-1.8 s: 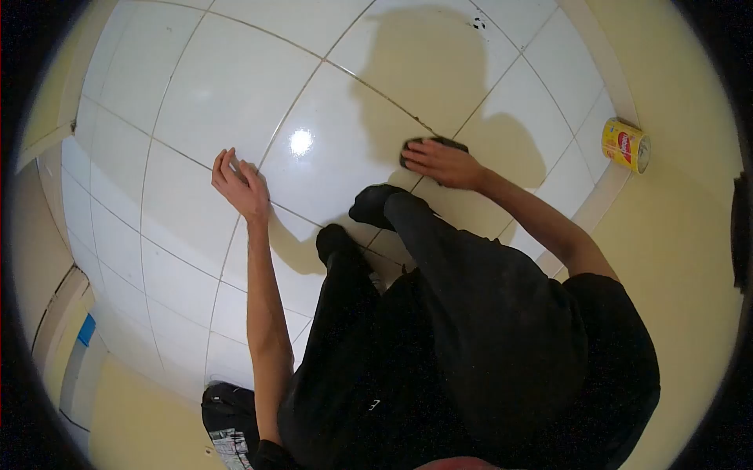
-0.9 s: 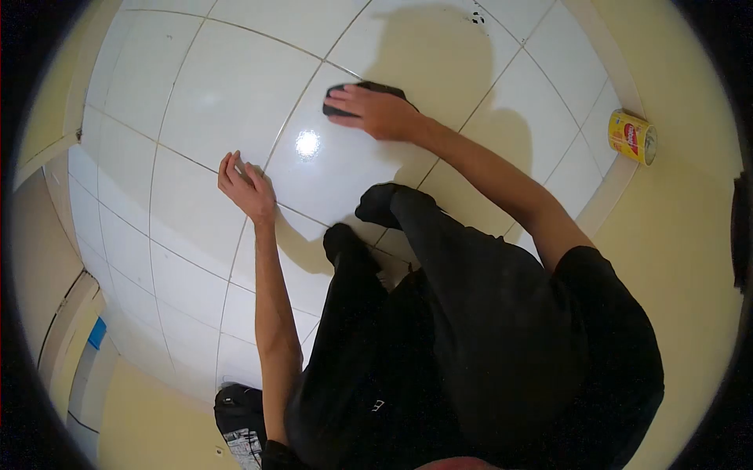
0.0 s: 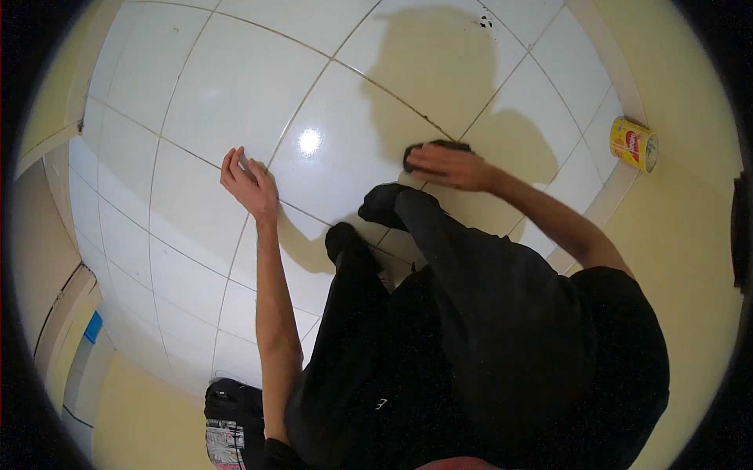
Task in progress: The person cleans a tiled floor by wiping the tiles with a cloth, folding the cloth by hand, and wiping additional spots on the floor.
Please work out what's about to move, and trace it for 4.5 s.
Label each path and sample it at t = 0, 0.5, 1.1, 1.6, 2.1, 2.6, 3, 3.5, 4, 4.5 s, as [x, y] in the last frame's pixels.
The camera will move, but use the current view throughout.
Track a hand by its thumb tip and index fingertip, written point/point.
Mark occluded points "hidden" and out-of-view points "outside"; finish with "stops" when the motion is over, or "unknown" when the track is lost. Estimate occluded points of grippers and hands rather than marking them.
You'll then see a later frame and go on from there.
dark gray cleaning cloth: [438, 155] [435, 39] [469, 109] [486, 119] stops
left hand: [251, 161]/[241, 147] [252, 161]/[241, 148] [252, 161]/[240, 148] [252, 160]/[240, 148] [251, 161]/[240, 148] [251, 162]/[241, 148] [251, 162]/[241, 148] [312, 95]/[313, 80] [488, 44]/[492, 30] [504, 56]/[506, 48]
right hand: [433, 182]/[414, 172] [428, 48]/[406, 30] [462, 128]/[441, 115] [477, 109]/[479, 92] [474, 104]/[471, 92] [501, 11]/[511, 3] [489, 22]/[495, 7] [491, 53]/[475, 42] [499, 79]/[476, 78] [509, 96]/[486, 89]

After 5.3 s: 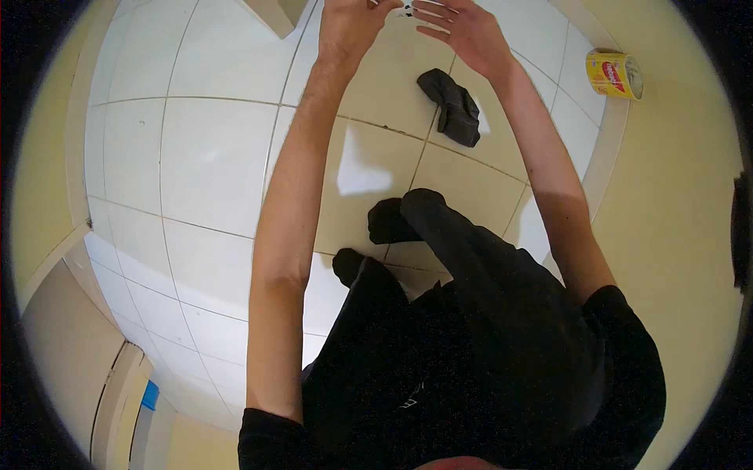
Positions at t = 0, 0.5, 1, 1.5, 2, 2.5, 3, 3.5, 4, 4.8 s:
dark gray cleaning cloth: [452, 107] [452, 107] [452, 107] [452, 107] [452, 107] [452, 107] [452, 107] [452, 107] [430, 110] [371, 39]
left hand: [384, 3]/outside [412, 17]/outside [428, 29]/outside [427, 55]/[453, 32] [448, 33]/[449, 24] [440, 17]/[439, 11] [418, 18]/outside [340, 55]/[347, 42] [262, 121]/[261, 104] [263, 115]/[263, 95]
right hand: [448, 0]/outside [475, 2]/outside outside outside outside outside [420, 4]/[395, 13] [453, 79]/[454, 57] [431, 126]/[418, 97] [371, 42]/[354, 18]

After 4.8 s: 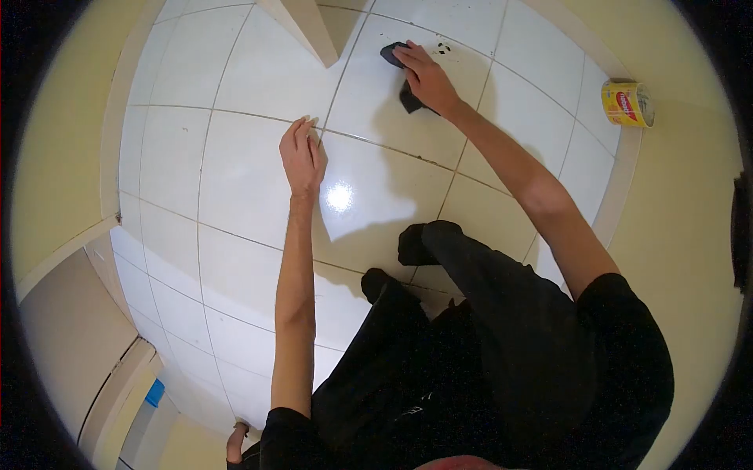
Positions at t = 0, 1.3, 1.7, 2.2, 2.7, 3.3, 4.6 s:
dark gray cleaning cloth: [408, 75] [464, 147] [483, 96] [554, 198] [555, 189] [544, 153] [526, 126]
left hand: [309, 138]/[309, 119] [319, 135]/[319, 119] [329, 139]/[321, 119] [320, 135]/[318, 119] unknown
right hand: [408, 78]/[394, 54] [459, 170]/[437, 148] [480, 102]/[472, 73] [556, 198]/[565, 181] [558, 187]/[567, 173] [545, 153]/[552, 136] [524, 124]/[530, 105]

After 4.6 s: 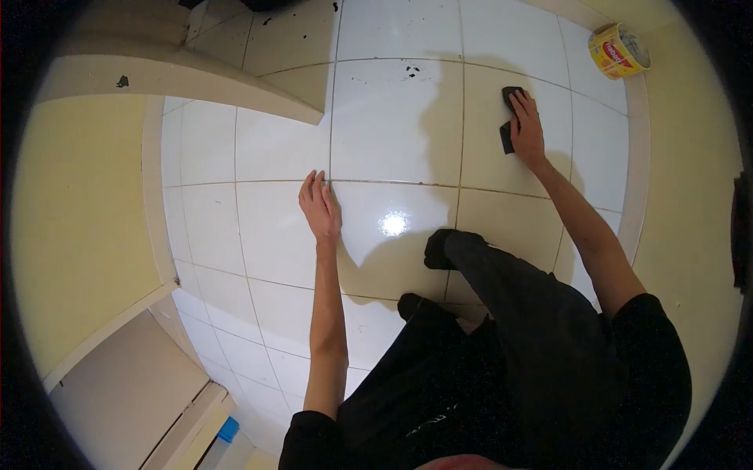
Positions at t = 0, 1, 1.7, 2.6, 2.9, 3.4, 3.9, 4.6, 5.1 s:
dark gray cleaning cloth: [513, 119] [511, 118] [508, 121] [461, 185] [462, 129] [497, 194] [467, 113] [485, 156] [472, 104]
right hand: [515, 117]/[513, 95] [514, 115]/[510, 94] [509, 119]/[507, 97] [464, 200]/[441, 190] [464, 141]/[441, 128] [493, 212]/[471, 201] [472, 130]/[444, 114] [489, 172]/[465, 160] [477, 119]/[451, 101]

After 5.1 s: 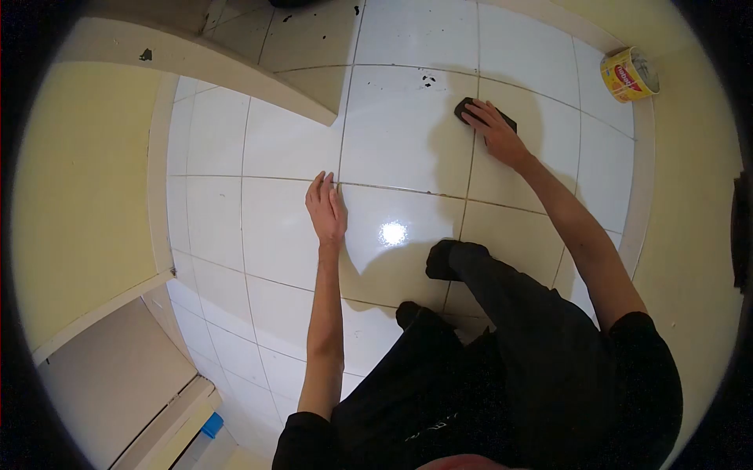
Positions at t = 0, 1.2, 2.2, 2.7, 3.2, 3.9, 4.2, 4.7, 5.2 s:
dark gray cleaning cloth: [485, 117] [482, 126] [497, 196] [479, 130] [479, 131] [499, 199] [489, 178] [479, 134] [478, 134]
right hand: [488, 133]/[465, 114] [480, 139]/[462, 119] [498, 213]/[475, 200] [477, 145]/[457, 128] [477, 146]/[457, 126] [504, 218]/[477, 205] [494, 194]/[467, 183] [480, 149]/[456, 132] [480, 151]/[456, 133]

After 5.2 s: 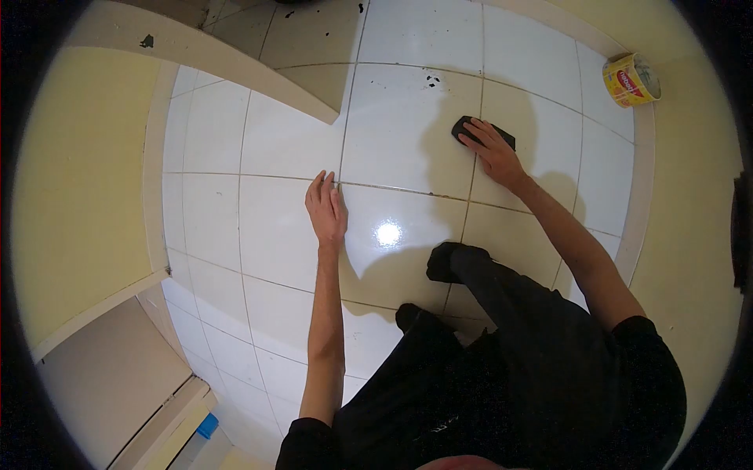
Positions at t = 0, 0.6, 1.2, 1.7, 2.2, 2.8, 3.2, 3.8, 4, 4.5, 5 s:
dark gray cleaning cloth: [482, 135] [484, 135] [483, 136] [484, 136] [484, 136] [483, 136] [503, 215] [488, 135] [487, 124] [490, 133] [504, 194]
right hand: [483, 152]/[461, 134] [482, 152]/[461, 134] [483, 153]/[461, 134] [482, 152]/[461, 134] [482, 152]/[461, 134] [483, 152]/[462, 135] [506, 232]/[482, 221] [488, 152]/[465, 135] [484, 137]/[464, 118] [488, 148]/[469, 127] [501, 210]/[482, 193]

